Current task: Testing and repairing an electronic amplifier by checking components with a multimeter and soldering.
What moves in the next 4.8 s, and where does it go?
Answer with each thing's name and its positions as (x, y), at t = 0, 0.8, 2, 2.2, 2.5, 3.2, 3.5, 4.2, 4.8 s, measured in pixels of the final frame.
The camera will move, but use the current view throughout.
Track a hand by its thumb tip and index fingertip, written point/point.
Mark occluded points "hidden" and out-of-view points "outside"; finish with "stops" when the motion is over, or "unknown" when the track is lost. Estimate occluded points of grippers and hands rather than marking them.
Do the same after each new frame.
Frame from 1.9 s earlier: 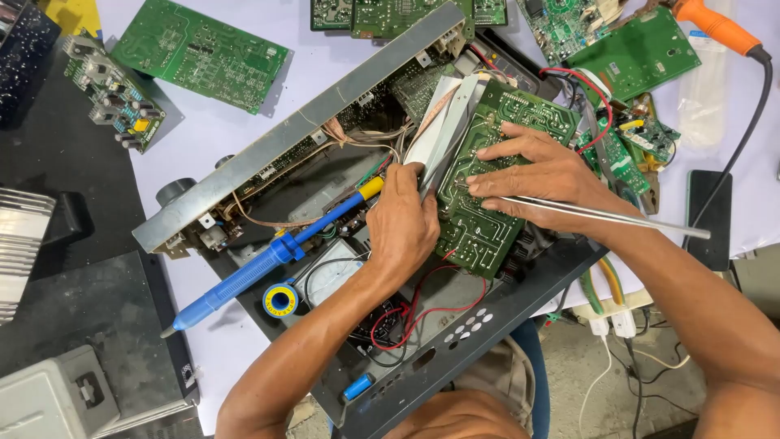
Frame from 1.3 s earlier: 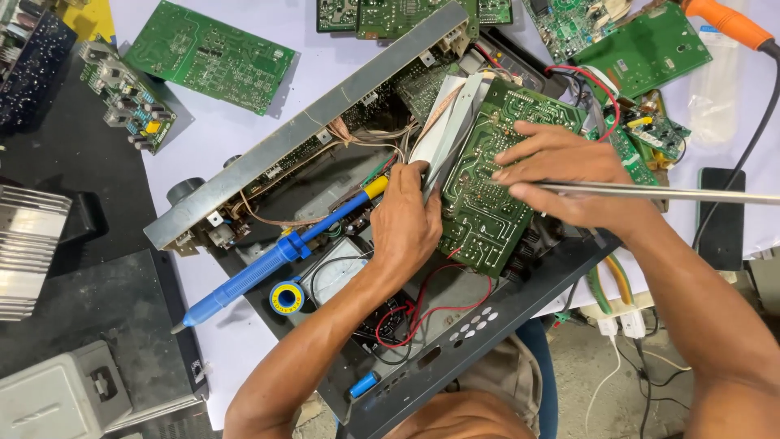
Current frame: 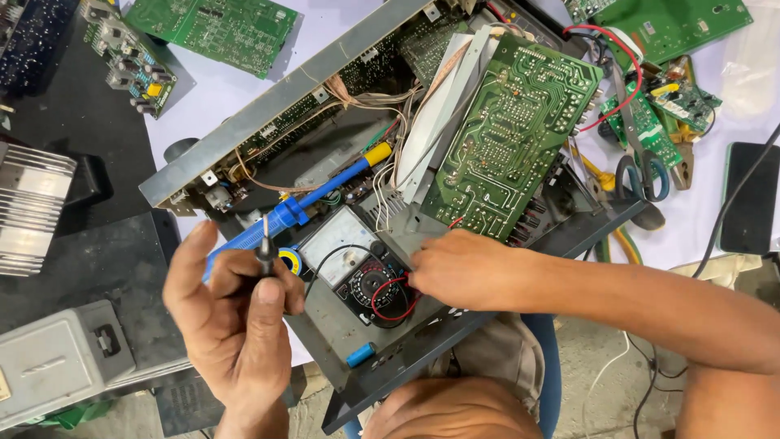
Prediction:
black multimeter probe: (266, 259) (164, 248) (441, 202) stops
left hand: (267, 288)/(204, 237) (164, 269)/(146, 228) (451, 193)/(448, 175) stops
right hand: (438, 283)/(437, 286) (442, 287)/(422, 287) (489, 170)/(482, 158) (483, 162)/(479, 147) (483, 164)/(477, 147) (484, 160)/(477, 146) stops

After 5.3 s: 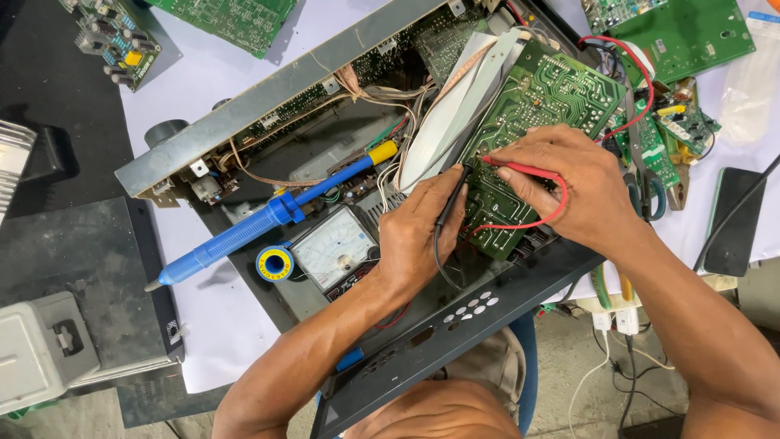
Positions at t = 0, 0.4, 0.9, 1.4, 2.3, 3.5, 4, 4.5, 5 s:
black multimeter probe: (451, 200) (451, 200) (438, 214) (408, 272) (401, 238) stops
red multimeter probe: (524, 168) (524, 168) (539, 185) (530, 238) (540, 252) (464, 277) stops
blue and yellow desoldering pump: (282, 210) (282, 210) (282, 210) (282, 210) (282, 210) (282, 210) (282, 205) (186, 250) (454, 295)
left hand: (463, 192)/(461, 167) (465, 192)/(461, 167) (458, 213)/(457, 192) (423, 266)/(422, 250) (365, 288)/(370, 273) (284, 229)/(264, 196) (298, 214)/(289, 186) (235, 258)/(175, 191) (451, 269)/(473, 241)
right hand: (503, 172)/(494, 154) (503, 171)/(493, 156) (512, 181)/(506, 176) (512, 234)/(506, 227) (533, 249)/(524, 235) (759, 93)/(741, 79) (776, 17)/(761, 18) outside (620, 257)/(589, 200)

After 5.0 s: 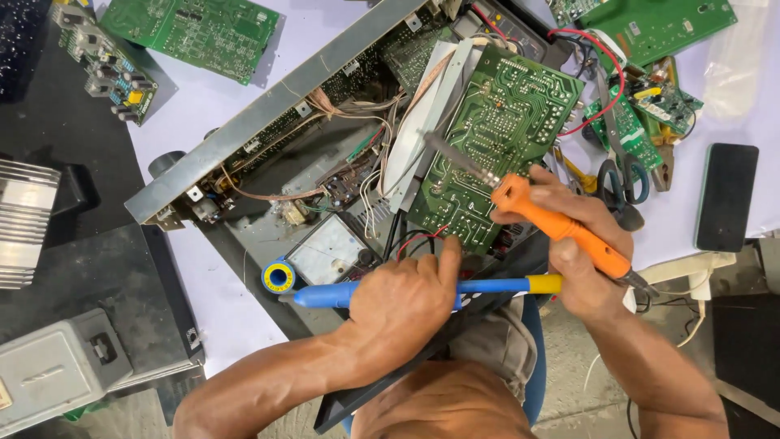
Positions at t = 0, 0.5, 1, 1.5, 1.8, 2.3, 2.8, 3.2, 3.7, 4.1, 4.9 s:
blue and yellow desoldering pump: (433, 290) (389, 261) (311, 195) (310, 199) (310, 199) (308, 198) (309, 193) (306, 190) (317, 189) (208, 238) (382, 256)
orange soldering iron: (548, 221) (631, 222) (553, 264) (547, 263) (544, 268) (552, 256) (550, 262) (553, 258) (552, 258) (678, 249) (665, 236)
left hand: (429, 266)/(447, 239) (393, 267)/(406, 245) (302, 222)/(315, 164) (307, 225)/(316, 169) (306, 225)/(315, 166) (303, 225)/(314, 169) (302, 218)/(314, 162) (295, 215)/(312, 161) (317, 212)/(324, 165) (279, 255)/(185, 166) (389, 270)/(393, 249)
right hand: (561, 249)/(539, 197) (597, 223)/(602, 203) (525, 255)/(528, 246) (521, 253)/(525, 246) (520, 260)/(521, 252) (526, 248)/(528, 238) (521, 255)/(525, 245) (528, 253)/(532, 241) (527, 254)/(531, 242) (670, 272)/(681, 227) (636, 234)/(616, 227)

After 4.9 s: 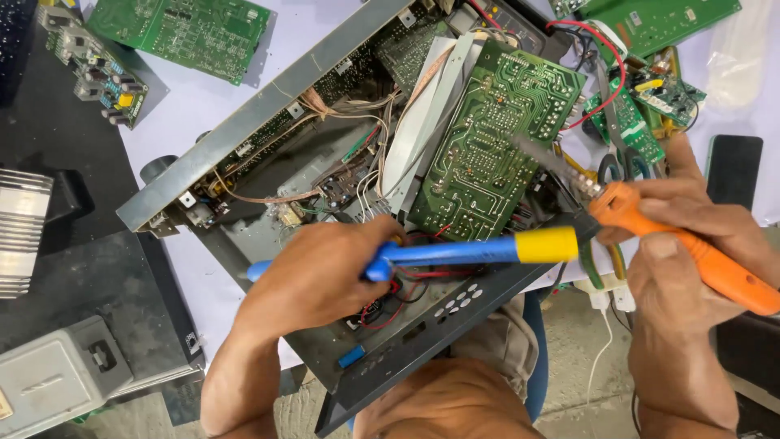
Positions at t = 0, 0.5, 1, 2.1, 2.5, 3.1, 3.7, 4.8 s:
blue and yellow desoldering pump: (380, 260) (307, 217) (301, 214) (300, 211) (296, 218) (308, 215) (227, 263) (310, 211)
orange soldering iron: (670, 238) (565, 262) (541, 278) (547, 267) (541, 272) (545, 270) (639, 280) (602, 268)
left hand: (387, 273)/(391, 252) (297, 242)/(307, 184) (297, 240)/(305, 181) (297, 236)/(306, 180) (291, 244)/(302, 185) (307, 238)/(313, 185) (295, 256)/(230, 204) (286, 225)/(317, 177)
right hand: (640, 236)/(619, 227) (538, 256)/(538, 245) (515, 269)/(519, 260) (523, 259)/(527, 247) (518, 263)/(521, 250) (520, 264)/(523, 248) (622, 270)/(631, 244) (575, 259)/(577, 251)

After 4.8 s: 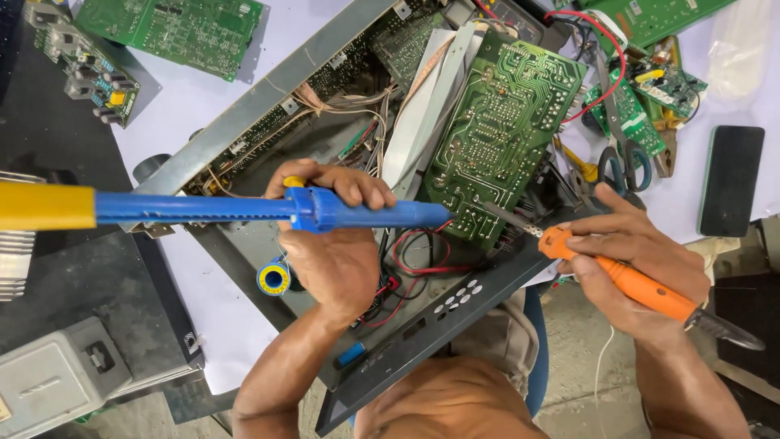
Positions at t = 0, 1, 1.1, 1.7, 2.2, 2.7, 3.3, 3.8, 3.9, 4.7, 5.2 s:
blue and yellow desoldering pump: (307, 210) (333, 219) (330, 218) (334, 214) (335, 213) (334, 212) (278, 216) (468, 292) (435, 272) (310, 206) (317, 209)
orange soldering iron: (603, 265) (567, 282) (566, 280) (588, 248) (588, 249) (581, 257) (748, 216) (556, 264) (660, 245) (571, 251) (560, 251)
left hand: (283, 224)/(314, 175) (328, 249)/(336, 185) (324, 248)/(333, 184) (329, 243)/(339, 181) (332, 241)/(341, 182) (330, 239)/(340, 179) (368, 231)/(296, 157) (468, 288)/(477, 271) (416, 281)/(434, 261) (298, 232)/(314, 172) (315, 236)/(322, 174)
right hand: (575, 255)/(577, 247) (542, 267)/(541, 262) (541, 266)/(541, 264) (565, 250)/(557, 233) (566, 247)/(562, 229) (558, 257)/(555, 238) (769, 266)/(746, 202) (573, 311)/(543, 245) (668, 285)/(672, 219) (546, 244)/(546, 232) (536, 244)/(535, 233)

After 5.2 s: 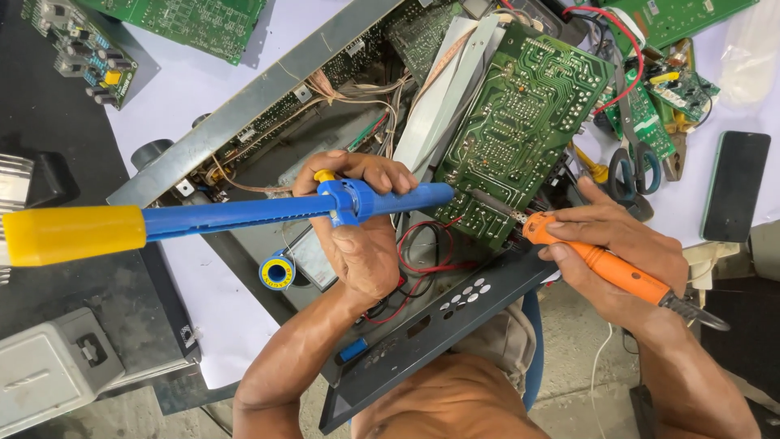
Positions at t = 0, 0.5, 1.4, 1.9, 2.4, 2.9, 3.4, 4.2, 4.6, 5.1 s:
blue and yellow desoldering pump: (340, 204) (314, 204) (313, 204) (243, 228) (289, 285) (317, 245) (330, 196) (312, 243) stops
orange soldering iron: (586, 252) (575, 251) (592, 253) outside outside outside outside hidden hidden hidden
green amplifier circuit board with heatsink: (518, 132) (518, 132) (518, 132) (518, 132) (518, 132) (518, 132) (518, 132) (510, 149) (343, 187) (336, 215)
left hand: (340, 233)/(343, 166) (325, 236)/(332, 165) (305, 187)/(316, 161) (264, 227)/(214, 190) (305, 293)/(278, 251) (317, 251)/(301, 205) (350, 188)/(343, 155) (433, 173)/(432, 150) (319, 184)/(356, 124) (281, 178)/(333, 135)
right hand: (556, 244)/(555, 233) (545, 244)/(545, 230) (565, 245)/(565, 224) outside outside outside (712, 28)/(709, 19) (570, 104)/(584, 107) (312, 227)/(352, 182) (383, 116)/(394, 131)

